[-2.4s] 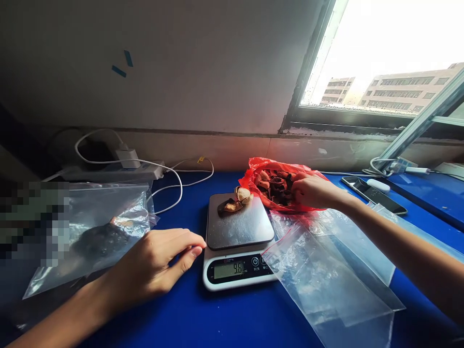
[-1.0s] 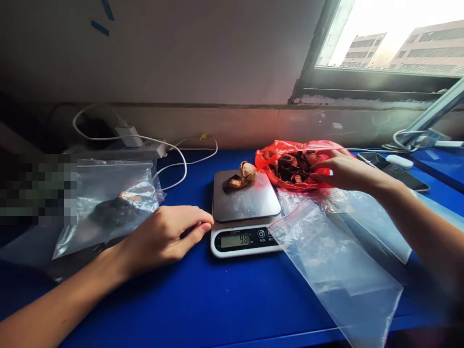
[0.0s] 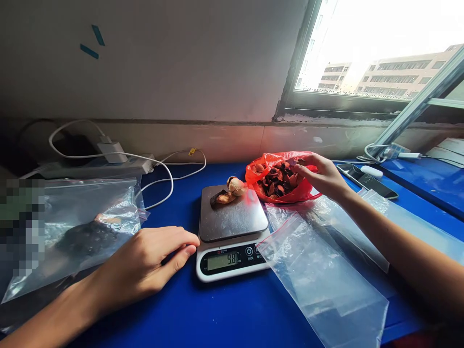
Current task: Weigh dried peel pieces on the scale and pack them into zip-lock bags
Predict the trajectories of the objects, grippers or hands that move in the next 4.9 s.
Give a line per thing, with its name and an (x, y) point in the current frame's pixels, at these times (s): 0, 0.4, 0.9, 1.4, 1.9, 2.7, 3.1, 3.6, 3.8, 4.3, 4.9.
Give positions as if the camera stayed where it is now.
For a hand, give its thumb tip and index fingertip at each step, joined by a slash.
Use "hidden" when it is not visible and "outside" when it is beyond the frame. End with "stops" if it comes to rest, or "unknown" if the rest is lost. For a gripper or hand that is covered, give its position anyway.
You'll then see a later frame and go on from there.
left hand: (190, 245)/(199, 248) (190, 246)/(199, 250) (187, 242)/(197, 238) (188, 241)/(198, 238) (188, 244)/(198, 244) stops
right hand: (294, 166)/(295, 166) (298, 167)/(302, 166) (289, 187)/(289, 185) (295, 183)/(294, 190) (295, 181)/(289, 184) (307, 169)/(305, 171) (301, 180)/(295, 187) (297, 180)/(287, 181) (296, 181)/(286, 181) (298, 172)/(294, 175) (282, 197)/(275, 191)

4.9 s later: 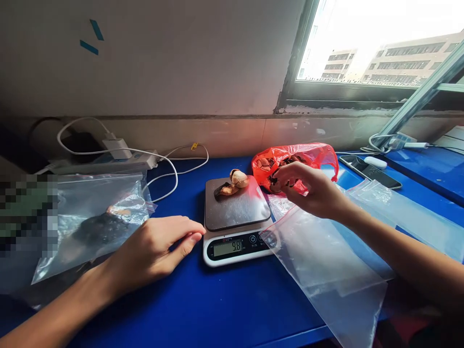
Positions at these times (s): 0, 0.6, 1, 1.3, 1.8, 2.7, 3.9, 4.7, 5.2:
clear zip-lock bag: (328, 271) (328, 271) (328, 271) (328, 271) (328, 271) (339, 281) (329, 328) (315, 342) (302, 333)
small dried peel piece: (275, 182) (241, 206) stops
left hand: (193, 235)/(204, 236) (192, 238)/(203, 242) (217, 296)/(234, 300) outside outside (233, 343)/outside (247, 304)/(262, 306) (258, 321)/(244, 333) (243, 294)/(246, 315)
right hand: (283, 188)/(277, 182) (256, 194)/(259, 197) (266, 298)/(305, 300) outside/(299, 346) (267, 320)/(295, 307) (282, 230)/(284, 231) (283, 270)/(287, 286) (280, 313)/(282, 320) (296, 316)/(297, 331)

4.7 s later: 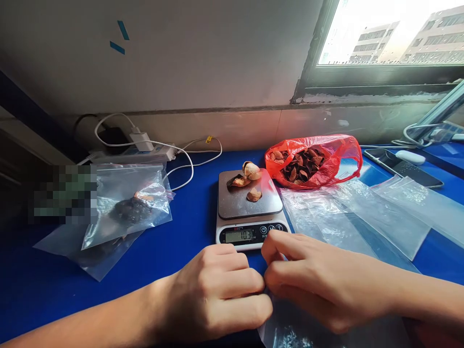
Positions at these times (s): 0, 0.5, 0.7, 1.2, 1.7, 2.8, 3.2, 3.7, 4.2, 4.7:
clear zip-lock bag: (323, 331) (310, 324) (320, 315) (263, 279) (253, 306) (190, 280) (225, 270) (216, 240) (222, 253) (226, 273)
small dried peel piece: (254, 195) (254, 195) (254, 195) (254, 195) (254, 195) (254, 195) (254, 195) (257, 210) (266, 235) (259, 261)
left hand: (265, 301)/(252, 310) (252, 277)/(254, 295) (264, 339)/(267, 316) (224, 219)/(226, 204) (270, 342)/(270, 240) (273, 334)/(294, 285) (251, 307)/(257, 228) (237, 258)/(233, 198) (245, 284)/(242, 209) (254, 308)/(256, 226)
right hand: (287, 299)/(290, 305) (304, 303)/(304, 316) (282, 282)/(284, 292) (292, 227)/(300, 240) (266, 277)/(254, 281) unknown

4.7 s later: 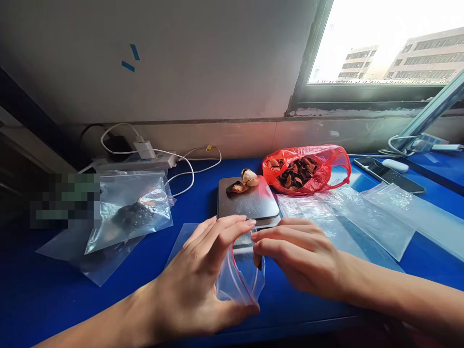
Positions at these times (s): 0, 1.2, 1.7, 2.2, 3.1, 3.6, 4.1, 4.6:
clear zip-lock bag: (228, 271) (226, 277) (228, 276) (226, 272) (221, 256) stops
pale curled dried peel: (249, 178) (249, 178) (249, 178) (249, 178) (249, 178) (249, 178) (250, 182) (268, 190)
dark brown dried peel: (237, 189) hidden (246, 208) (257, 213) (258, 227) hidden hidden hidden
left hand: (254, 308)/(255, 227) (247, 315)/(255, 243) (246, 305)/(253, 235) (246, 301)/(256, 235) (242, 273)/(242, 214) (244, 278)/(242, 219) stops
right hand: (273, 248)/(259, 260) (234, 200)/(220, 194) (242, 197)/(231, 190) (259, 213)/(250, 211) (270, 228)/(258, 220) (267, 204)/(257, 196) (253, 193)/(249, 184) (269, 208)/(278, 183)

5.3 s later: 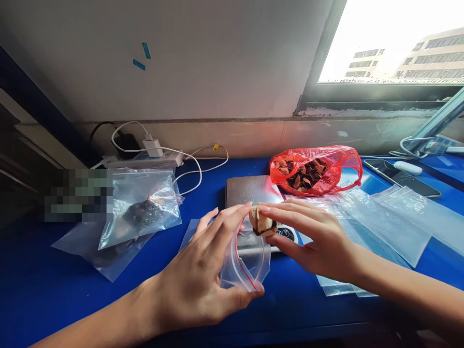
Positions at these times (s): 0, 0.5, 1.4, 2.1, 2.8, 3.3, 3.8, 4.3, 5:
clear zip-lock bag: (235, 259) (235, 260) (231, 251) (219, 256) (238, 266) (251, 243) (247, 266) (256, 275) (259, 302)
pale curled dried peel: (263, 220) (263, 223) hidden (222, 253) (254, 258) (258, 239) (260, 265) (267, 272) (273, 297)
dark brown dried peel: hidden hidden hidden hidden (240, 299) (249, 271) (250, 304) (264, 316) hidden
left hand: (256, 285)/(254, 209) (256, 288)/(253, 210) (260, 278)/(257, 223) (231, 216)/(239, 214) (232, 200)/(233, 226) (245, 224)/(238, 230) (237, 211)/(230, 218) (234, 212)/(230, 221) (249, 258)/(248, 270)
right hand: (270, 235)/(254, 214) (271, 241)/(268, 227) (257, 287)/(248, 280) (264, 290)/(235, 237) (272, 222)/(268, 230) (274, 202)/(273, 206) (274, 214)/(270, 203) (274, 221)/(270, 200) (264, 254)/(258, 264)

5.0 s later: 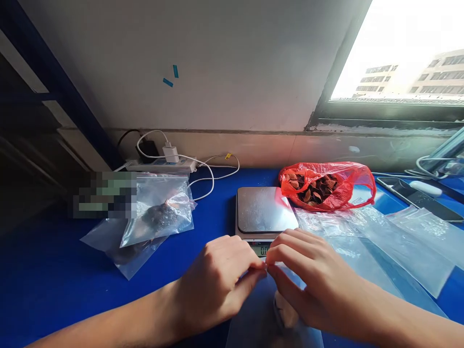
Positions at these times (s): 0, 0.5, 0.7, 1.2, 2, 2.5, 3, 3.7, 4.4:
clear zip-lock bag: (270, 314) (274, 312) (273, 313) (287, 299) (190, 200) (197, 205) (188, 198) stops
pale curled dried peel: (286, 309) (291, 309) (289, 313) (293, 281) (200, 205) (206, 203) hidden hidden hidden
dark brown dried peel: hidden hidden hidden (290, 322) (191, 229) hidden hidden hidden hidden
thin dried peel piece: hidden hidden hidden hidden hidden hidden hidden (324, 176) (280, 202)
left hand: (261, 268)/(260, 280) (265, 264)/(266, 276) (263, 266)/(266, 278) (248, 250)/(255, 257) (177, 160)/(171, 159) (218, 199)/(217, 181) (226, 211)/(228, 196) (229, 218)/(233, 207) (232, 225)/(238, 213)
right hand: (275, 265)/(269, 276) (275, 264)/(275, 276) (278, 267)/(277, 279) (294, 228)/(290, 234) (334, 180)/(331, 182) (317, 187)/(311, 189) (318, 191)/(310, 191) (327, 171)/(326, 175) (289, 211)/(282, 211)

